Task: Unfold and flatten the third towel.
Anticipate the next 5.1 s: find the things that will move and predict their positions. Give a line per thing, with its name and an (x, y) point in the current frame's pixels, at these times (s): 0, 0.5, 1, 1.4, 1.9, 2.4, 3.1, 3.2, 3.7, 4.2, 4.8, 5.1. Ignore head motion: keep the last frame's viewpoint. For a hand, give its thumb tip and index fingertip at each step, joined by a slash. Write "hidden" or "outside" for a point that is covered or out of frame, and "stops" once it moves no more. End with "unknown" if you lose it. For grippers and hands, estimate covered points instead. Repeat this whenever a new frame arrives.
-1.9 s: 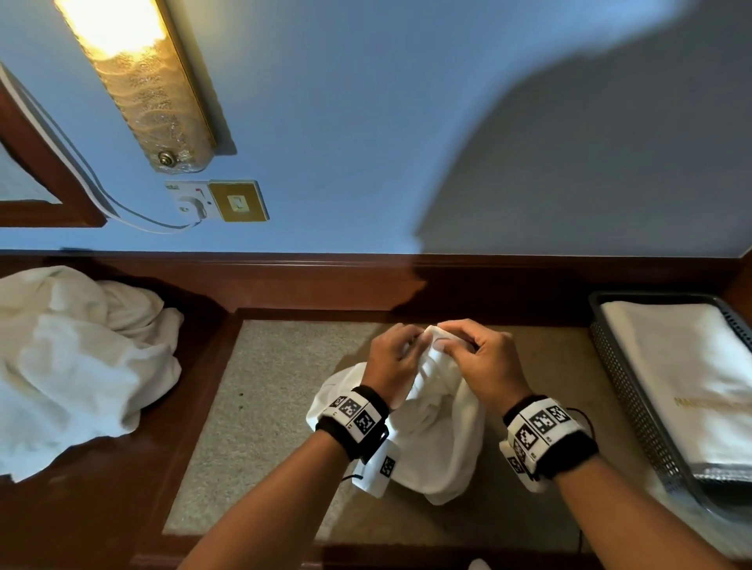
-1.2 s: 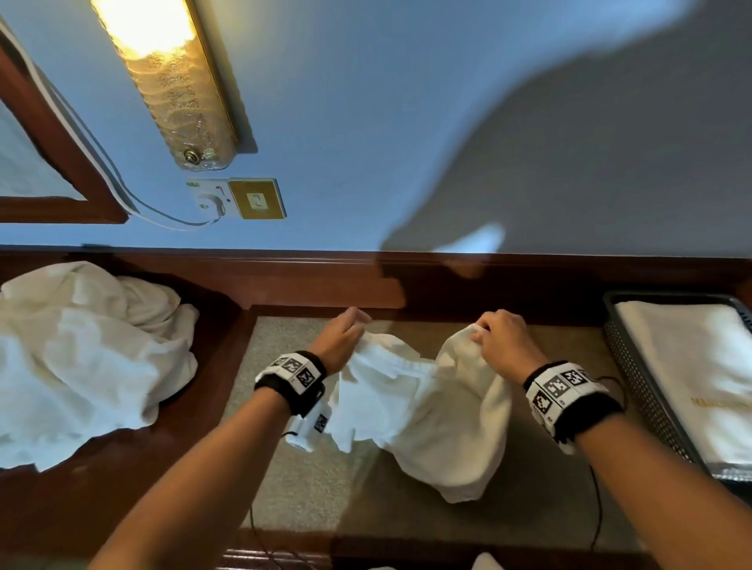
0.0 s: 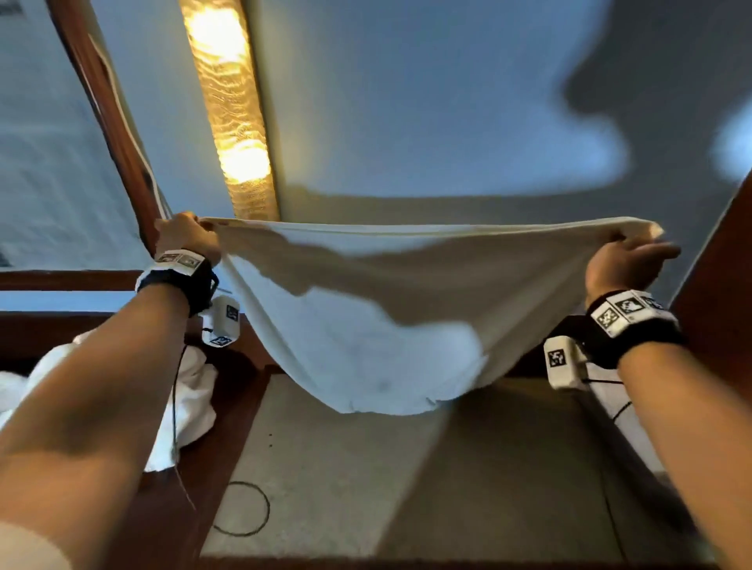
white towel: (411, 308) (475, 393) (429, 463) (410, 454) (413, 466) (413, 465) (406, 469) (401, 475) (411, 472) (406, 466) (427, 465) (429, 470)
left hand: (203, 231)/(196, 231) (126, 214)/(121, 212) (243, 329)/(245, 335) (282, 353)/(285, 359) (343, 379)/(345, 378) (353, 387)/(349, 382) (433, 411)/(422, 390) (449, 418)/(435, 395) (457, 424)/(440, 398) (456, 423)/(440, 400) (609, 514)/(588, 545) (588, 528)/(589, 537)
right hand: (651, 240)/(679, 251) outside (583, 319)/(602, 328) (514, 348)/(534, 355) (449, 370)/(445, 369) (433, 381)/(431, 376) (475, 380)/(484, 374) (495, 377)/(510, 375) (507, 379)/(518, 384) (562, 496)/(576, 501) outside/(601, 550) (605, 569)/(603, 569)

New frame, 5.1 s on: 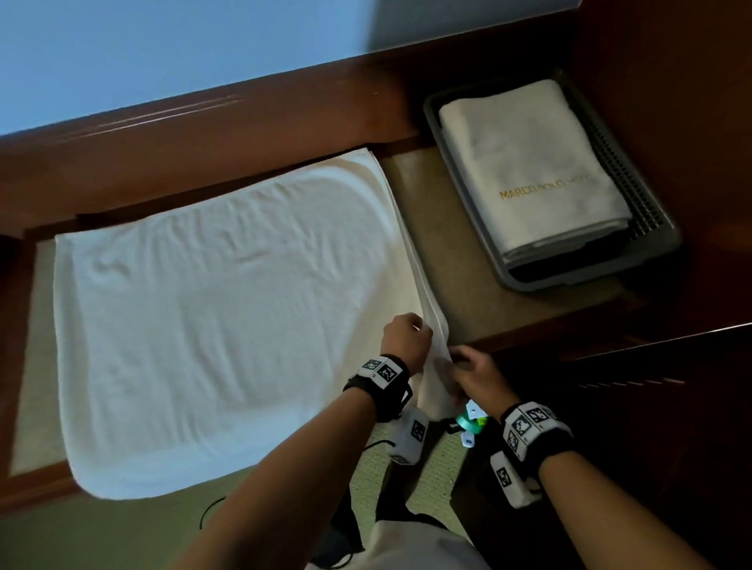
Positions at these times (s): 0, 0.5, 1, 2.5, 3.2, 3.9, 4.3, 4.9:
white towel: (241, 323) (248, 325) (251, 320) (233, 318) (178, 341) (189, 339) (190, 346) (207, 347)
left hand: (426, 328)/(428, 334) (437, 362)/(434, 354) (431, 369)/(432, 350) (88, 443)/(87, 445) (69, 454)/(62, 458) (77, 466)/(90, 448) (88, 483)/(92, 466) (119, 529)/(136, 518)
right hand: (438, 359)/(438, 358) (473, 367)/(482, 386) (468, 371)/(480, 378) (150, 424)/(160, 380) (84, 416)/(101, 424) (110, 464)/(111, 455) (128, 459)/(120, 466) (137, 484)/(121, 491)

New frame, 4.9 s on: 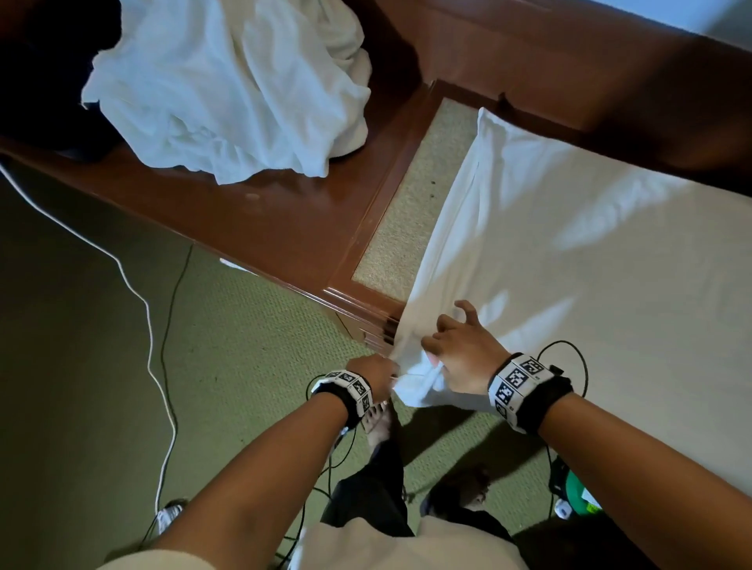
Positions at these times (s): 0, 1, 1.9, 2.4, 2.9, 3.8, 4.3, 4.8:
white towel: (629, 317) (617, 324) (617, 301) (616, 298) (623, 290) (617, 261) (616, 260) (619, 266)
left hand: (392, 381)/(396, 379) (380, 376)/(379, 376) (399, 334)/(388, 338) (414, 308)/(407, 302) (413, 265)/(410, 276) (469, 150)/(458, 159) (479, 159)/(477, 133) (498, 159)/(490, 126)
right hand: (463, 371)/(448, 366) (426, 352)/(421, 317) (460, 323)/(476, 290) (464, 320)/(477, 289) (493, 274)/(505, 254) (496, 204)/(513, 177) (498, 202)/(517, 174) (534, 227)/(557, 202)

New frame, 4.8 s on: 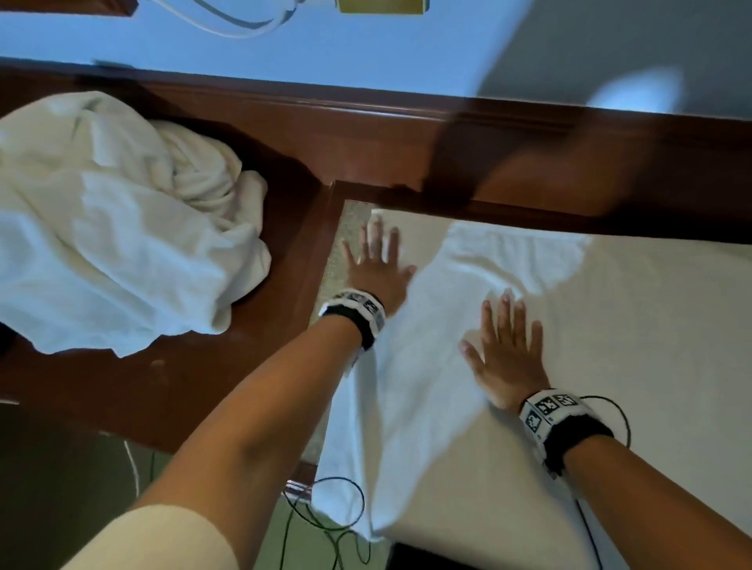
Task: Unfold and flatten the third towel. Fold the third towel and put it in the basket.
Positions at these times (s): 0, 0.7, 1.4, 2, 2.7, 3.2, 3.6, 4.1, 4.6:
white towel: (576, 382) (579, 422) (569, 447) (577, 430) (576, 416) (599, 427) (601, 434) (582, 401) (616, 488)
left hand: (412, 265)/(396, 228) (345, 448)/(339, 447) (402, 497)/(408, 452) (498, 507)/(481, 448) (594, 524)/(577, 459) (591, 520)/(572, 459) outside (459, 543)/(474, 537) outside
right hand: (467, 342)/(490, 303) (436, 456)/(463, 411) (429, 507)/(442, 453) (557, 538)/(556, 487) outside (726, 536)/(735, 493) outside outside outside

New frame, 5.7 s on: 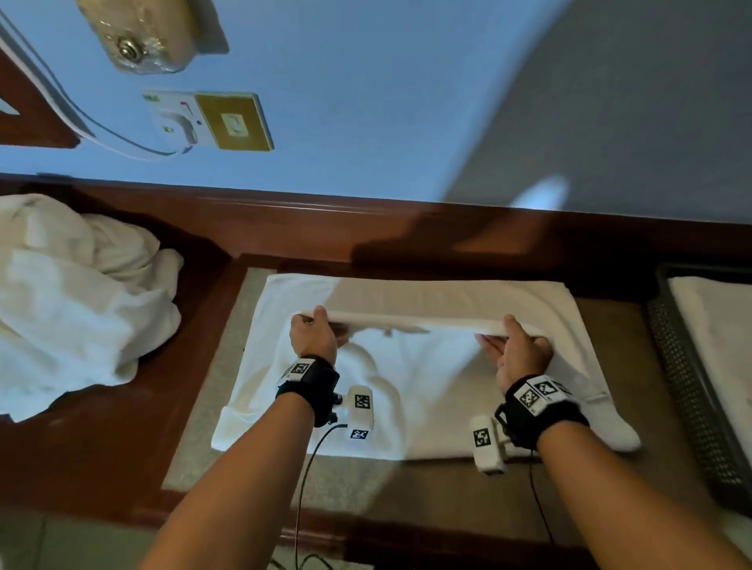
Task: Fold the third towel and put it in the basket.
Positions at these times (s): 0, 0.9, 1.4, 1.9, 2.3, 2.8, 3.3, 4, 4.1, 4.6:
white towel: (423, 364) (418, 360) (421, 357) (423, 358) (424, 353) (425, 354) (430, 354) (422, 349) (418, 350) (400, 346)
left hand: (320, 306)/(321, 320) (438, 336)/(427, 307) (448, 316)/(433, 294) (439, 290)/(432, 283) (454, 292)/(438, 273) (463, 344)/(451, 315) (411, 363)/(398, 337) (285, 298)/(288, 299) (275, 289)/(280, 291) (268, 285)/(270, 287)
right hand: (507, 319)/(516, 327) (524, 314)/(510, 292) (553, 295)/(557, 291) (560, 287)/(559, 281) (564, 292)/(576, 276) (554, 353)/(572, 335) (500, 376)/(512, 350) (325, 335)/(338, 311) (325, 326)/(335, 302) (330, 282)/(330, 280)

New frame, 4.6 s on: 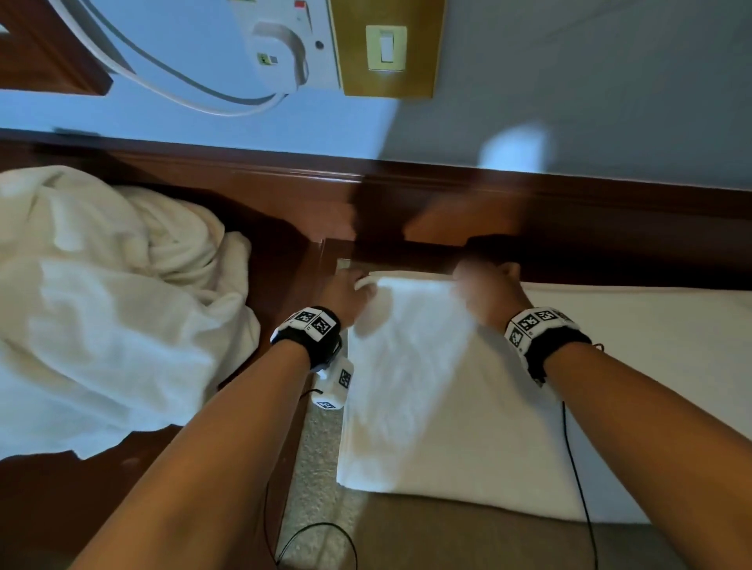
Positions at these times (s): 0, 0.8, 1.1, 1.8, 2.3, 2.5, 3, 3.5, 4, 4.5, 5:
white towel: (582, 394) (597, 390) (604, 391) (606, 407) (658, 423) (712, 427) (698, 413) (704, 408) (695, 400) (682, 392) (690, 396)
left hand: (372, 288)/(375, 290) (376, 334)/(340, 306) (438, 412)/(432, 366) (374, 423)/(320, 407) (451, 432)/(441, 424) (558, 452)/(540, 433) (578, 497)/(568, 422) (667, 488)/(620, 425) (587, 446)/(563, 395) stops
right hand: (459, 287)/(457, 284) (502, 276)/(512, 265) (509, 370)/(537, 340) (440, 440)/(457, 395) (509, 409)/(492, 405) (598, 383)/(554, 401) (596, 424)/(598, 404) (647, 409)/(652, 416) (639, 344)/(652, 374) (625, 293)/(627, 315) (600, 368)/(610, 324)

